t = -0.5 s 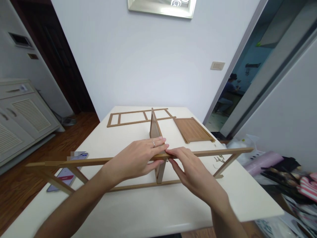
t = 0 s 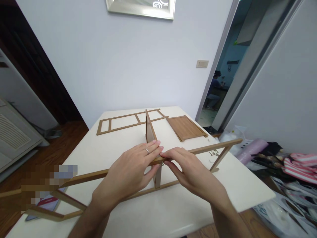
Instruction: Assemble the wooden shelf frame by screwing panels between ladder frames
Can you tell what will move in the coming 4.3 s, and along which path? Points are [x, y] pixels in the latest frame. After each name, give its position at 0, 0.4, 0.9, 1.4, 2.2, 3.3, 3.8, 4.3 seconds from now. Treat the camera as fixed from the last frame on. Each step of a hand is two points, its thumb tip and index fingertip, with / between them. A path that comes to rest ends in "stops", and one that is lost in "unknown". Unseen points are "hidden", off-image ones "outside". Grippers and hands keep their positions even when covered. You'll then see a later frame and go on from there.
right hand: [167, 162]/[161, 160] [167, 163]/[161, 159] [166, 165]/[158, 158] [165, 166]/[163, 166] [165, 165]/[163, 167] [173, 168]/[171, 167] [234, 162]/[232, 161] [213, 163]/[214, 159]

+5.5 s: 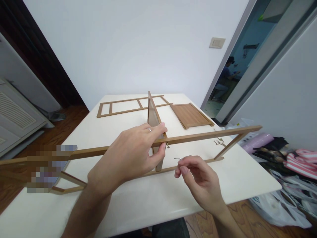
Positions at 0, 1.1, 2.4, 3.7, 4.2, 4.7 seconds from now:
silver L-shaped hex key: [178, 159] [174, 153] [171, 151] [164, 160] stops
left hand: [161, 142]/[165, 131] [161, 142]/[164, 134] [160, 142]/[164, 134] [160, 143]/[167, 143] [158, 144]/[158, 146] [156, 142]/[158, 146]
right hand: [182, 165]/[180, 166] [174, 157]/[174, 150] [173, 153]/[170, 154] [169, 151]/[170, 147] [164, 161]/[164, 150] [165, 165]/[159, 148]

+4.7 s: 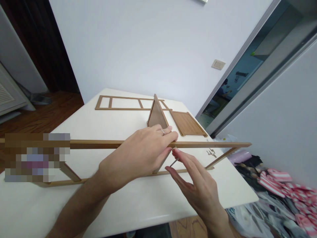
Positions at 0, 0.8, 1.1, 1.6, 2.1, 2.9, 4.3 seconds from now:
silver L-shaped hex key: [174, 162] [175, 158] [178, 151] [181, 155] [178, 154] [171, 159] [186, 152]
left hand: [168, 144]/[168, 148] [168, 146]/[172, 144] [168, 146]/[169, 147] [168, 146]/[171, 142] stops
right hand: [172, 167]/[173, 149] [163, 159]/[175, 149] [182, 145]/[182, 138] [177, 158]/[182, 149] [181, 156]/[179, 154] [172, 163]/[174, 153] [186, 154]/[200, 143]

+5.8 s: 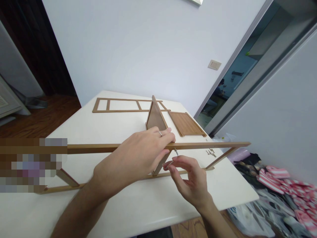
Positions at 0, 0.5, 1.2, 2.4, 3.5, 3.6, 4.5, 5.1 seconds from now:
silver L-shaped hex key: [174, 160] [170, 162] [170, 159] [180, 149] [179, 158] [179, 158] [176, 160] [171, 160]
left hand: [166, 149]/[173, 140] [166, 148]/[172, 142] [167, 149]/[171, 143] [168, 149]/[167, 148] [166, 149]/[169, 146] [166, 149]/[170, 145] [166, 148]/[171, 145] [165, 147]/[168, 146]
right hand: [170, 166]/[172, 159] [163, 167]/[171, 159] [163, 162]/[172, 158] [181, 150]/[193, 140] [183, 157]/[185, 162] [181, 159]/[183, 160] [172, 163]/[171, 162] [164, 165]/[169, 158]

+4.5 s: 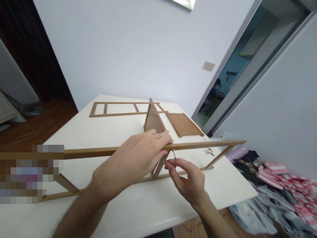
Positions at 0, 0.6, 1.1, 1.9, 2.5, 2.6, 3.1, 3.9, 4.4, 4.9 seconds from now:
silver L-shaped hex key: [173, 160] [168, 160] [168, 158] [174, 152] [178, 147] [181, 147] [180, 154] [177, 157] [175, 156] [172, 160]
left hand: [163, 150]/[168, 146] [162, 149]/[165, 147] [163, 149]/[168, 146] [176, 145]/[172, 151] [177, 165]/[172, 149] [178, 166]/[172, 147] [165, 158]/[169, 146] [163, 150]/[169, 146] stops
right hand: [170, 164]/[169, 163] [162, 166]/[166, 159] [159, 162]/[166, 162] [168, 156]/[169, 158] [176, 148]/[183, 142] [177, 148]/[186, 140] [184, 149]/[189, 141] [182, 158]/[181, 158] [176, 162]/[173, 162] [170, 166]/[168, 166]

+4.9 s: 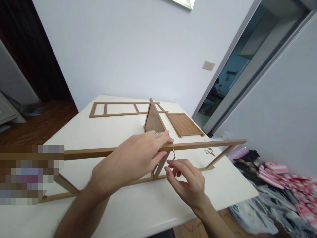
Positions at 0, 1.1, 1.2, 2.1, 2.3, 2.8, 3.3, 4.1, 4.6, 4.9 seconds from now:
silver L-shaped hex key: [172, 161] [170, 159] [170, 159] [170, 158] [170, 158] [173, 151] [176, 153] [180, 155] [176, 157] [176, 156]
left hand: [164, 149]/[168, 145] [164, 150]/[169, 146] [163, 149]/[169, 146] [163, 151]/[169, 145] [164, 150]/[169, 145] [182, 151]/[171, 148] [185, 177]/[171, 148] [168, 154]/[169, 144] [168, 150]/[170, 144] [167, 149]/[167, 148]
right hand: [170, 166]/[168, 166] [165, 167]/[161, 165] [164, 167]/[159, 166] [164, 166]/[158, 162] [164, 163]/[159, 162] [166, 162]/[161, 165] [175, 151]/[167, 145] [186, 154]/[185, 149] [179, 159]/[177, 159] [176, 161]/[174, 161]

